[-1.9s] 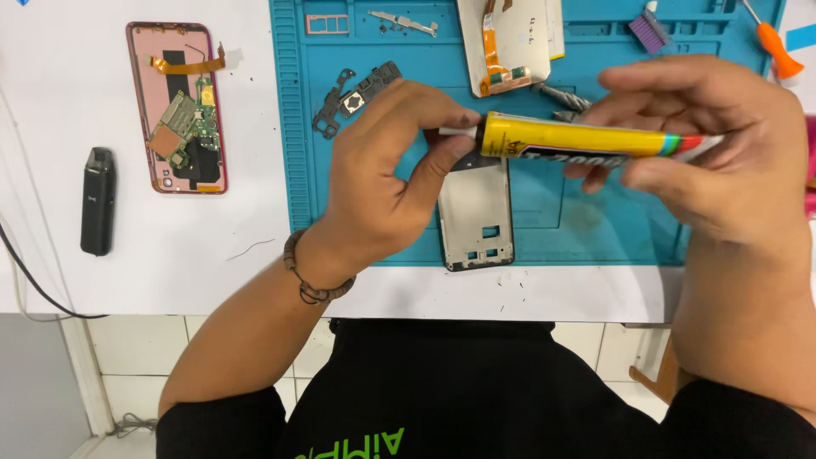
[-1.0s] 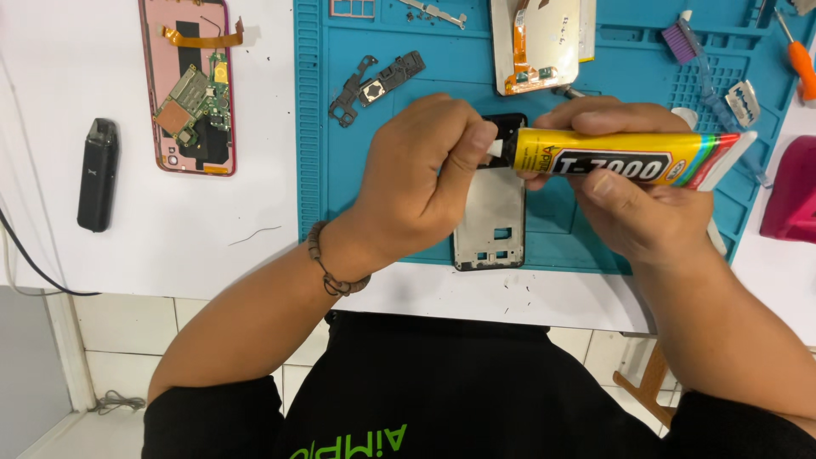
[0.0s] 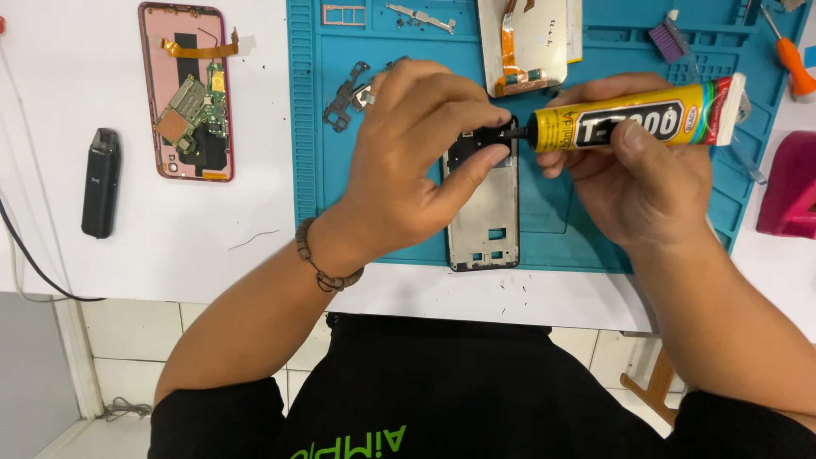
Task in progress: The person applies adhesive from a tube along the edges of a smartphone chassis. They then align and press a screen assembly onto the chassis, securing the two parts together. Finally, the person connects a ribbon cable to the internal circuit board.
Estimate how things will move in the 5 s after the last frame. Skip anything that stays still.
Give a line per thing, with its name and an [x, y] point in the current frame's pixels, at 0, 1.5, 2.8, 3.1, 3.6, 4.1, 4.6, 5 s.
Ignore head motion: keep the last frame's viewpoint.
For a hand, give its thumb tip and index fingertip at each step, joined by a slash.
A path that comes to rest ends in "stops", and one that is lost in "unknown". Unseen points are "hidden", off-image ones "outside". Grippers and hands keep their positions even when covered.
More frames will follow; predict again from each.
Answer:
yellow T-7000 glue tube: [631, 121] [732, 101] [733, 90] [714, 94] [704, 93] [699, 94] [693, 97] [684, 102]
left hand: [503, 145]/[501, 118] [450, 100]/[474, 121] [473, 115]/[450, 147] [487, 129]/[461, 142] [478, 122]/[456, 144] [473, 129]/[449, 154] [464, 125]/[457, 114] [474, 161]/[486, 96]
right hand: [619, 132]/[586, 94] [695, 106]/[680, 75] [703, 97]/[680, 64] [656, 113]/[650, 69] [656, 112]/[641, 71] [640, 120]/[636, 73] [634, 121]/[636, 74] [615, 124]/[626, 74]

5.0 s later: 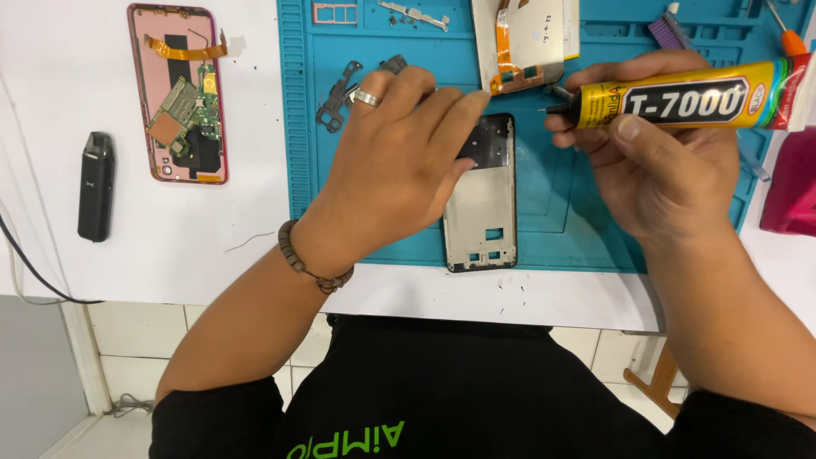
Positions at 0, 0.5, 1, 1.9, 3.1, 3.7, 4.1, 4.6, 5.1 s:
yellow T-7000 glue tube: [682, 102] [688, 112] [670, 111] [638, 140] [640, 150] [639, 150] [642, 148] [649, 150] [649, 154]
black and silver phone chassis: [481, 194] [481, 219] [483, 219] [469, 193] [468, 213] stops
left hand: [470, 163]/[480, 97] [461, 148]/[469, 74] [478, 215]/[481, 129] [404, 109]/[484, 99] [403, 116]/[501, 114] [405, 114]/[501, 115] [403, 114]/[500, 114] stops
right hand: [612, 125]/[623, 74] [623, 139]/[621, 84] [610, 135]/[608, 86] [575, 168]/[579, 112] [557, 163]/[564, 109] [557, 155]/[563, 110] [561, 156]/[567, 110] [565, 156]/[574, 110] [571, 153]/[581, 110]

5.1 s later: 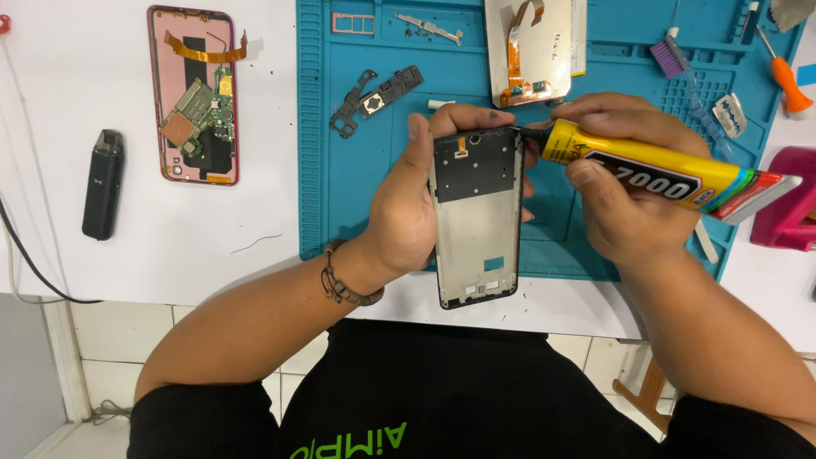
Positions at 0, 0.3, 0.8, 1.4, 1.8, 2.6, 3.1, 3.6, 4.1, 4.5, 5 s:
yellow T-7000 glue tube: [653, 167] [644, 181] [602, 188] [554, 188] [544, 189] [548, 201] [570, 194] [570, 192] [569, 196] [569, 199] [569, 205]
left hand: [416, 119]/[507, 123] [418, 120]/[505, 124] [443, 124]/[496, 119] [475, 156]/[477, 109] [472, 158]/[479, 113] [471, 157]/[478, 116] stops
right hand: [579, 164]/[589, 124] [562, 165]/[586, 133] [538, 166]/[557, 145] [509, 163]/[518, 147] [502, 173]/[511, 152] [502, 179]/[509, 164] [507, 175]/[527, 152] [506, 175]/[523, 152] [504, 180]/[520, 158] [507, 181]/[522, 161] [505, 187]/[520, 167]

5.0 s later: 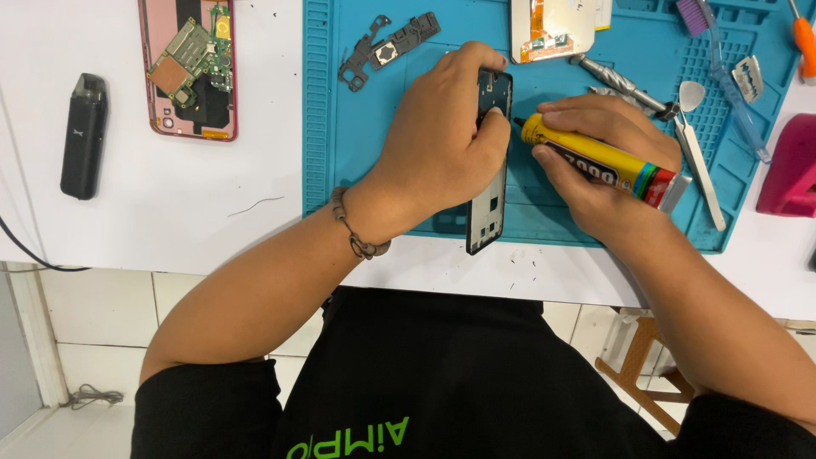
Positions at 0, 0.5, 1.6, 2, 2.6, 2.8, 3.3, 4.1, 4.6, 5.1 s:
yellow T-7000 glue tube: [597, 159] [597, 165] [585, 203] [593, 196] [591, 203] [589, 208] [585, 224] [577, 258] [575, 280] [577, 292]
right hand: [529, 142]/[546, 119] [527, 147]/[547, 125] [523, 184]/[539, 165] [527, 176]/[547, 154] [528, 183]/[544, 163] [526, 188]/[543, 169] [524, 203]/[538, 186] [527, 237]/[535, 217] [525, 259]/[533, 238] [526, 272]/[533, 251]

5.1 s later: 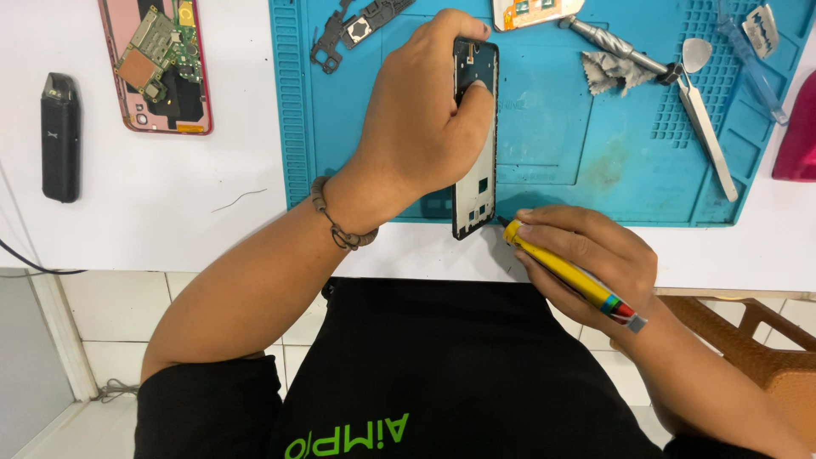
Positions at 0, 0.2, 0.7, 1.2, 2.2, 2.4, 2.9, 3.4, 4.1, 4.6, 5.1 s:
yellow T-7000 glue tube: [570, 274] [591, 254] [685, 190] [644, 155] [599, 144] [594, 153] [599, 146] [598, 156] [597, 180] [595, 201] [593, 215]
black and silver phone chassis: [476, 140] [475, 140] [452, 98] [441, 128] [434, 152] [436, 154] [435, 156] [437, 157] stops
left hand: [476, 83]/[484, 44] [474, 85]/[484, 40] [436, 49]/outside [465, 182]/[361, 37] [463, 201]/[356, 85] [464, 199]/[362, 87] [466, 201]/[366, 92] [465, 202]/[365, 94] [466, 203]/[368, 97] [469, 203]/[372, 97] [471, 204]/[377, 100]
right hand: [517, 255]/[521, 232] [523, 247]/[529, 223] [603, 206]/[628, 144] [559, 160]/[580, 112] [529, 129]/[546, 97] [528, 136]/[543, 112] [530, 133]/[547, 103] [529, 142]/[548, 112] [532, 160]/[548, 134] [532, 179]/[550, 159] [534, 195]/[549, 171]

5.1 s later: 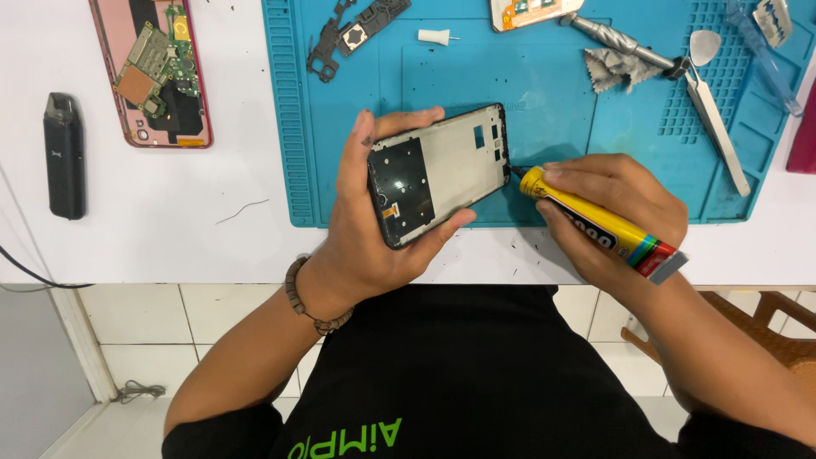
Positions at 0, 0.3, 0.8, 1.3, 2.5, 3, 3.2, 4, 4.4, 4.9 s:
yellow T-7000 glue tube: [597, 221] [602, 212] [603, 215] [604, 217] [606, 229] [613, 229] [630, 217] [691, 186] [676, 174] [602, 145]
black and silver phone chassis: [439, 173] [438, 171] [440, 170] [440, 171] [444, 171] [447, 172] [448, 173] [434, 196] [454, 181] [458, 184]
left hand: [471, 213]/[370, 118] [468, 212]/[370, 116] [469, 210]/[370, 116] [471, 211]/[372, 118] [474, 211]/[381, 123] [473, 212]/[385, 125] [473, 218]/[386, 129] [421, 208]/[432, 162] [453, 202]/[413, 75] [465, 176]/[441, 97]
right hand: [536, 201]/[550, 177] [538, 196]/[554, 166] [538, 197]/[554, 170] [539, 197]/[555, 173] [542, 205]/[554, 188] [545, 206]/[556, 189] [562, 204]/[570, 183] [626, 192]/[632, 159] [591, 167]/[613, 130] [527, 133]/[545, 104]

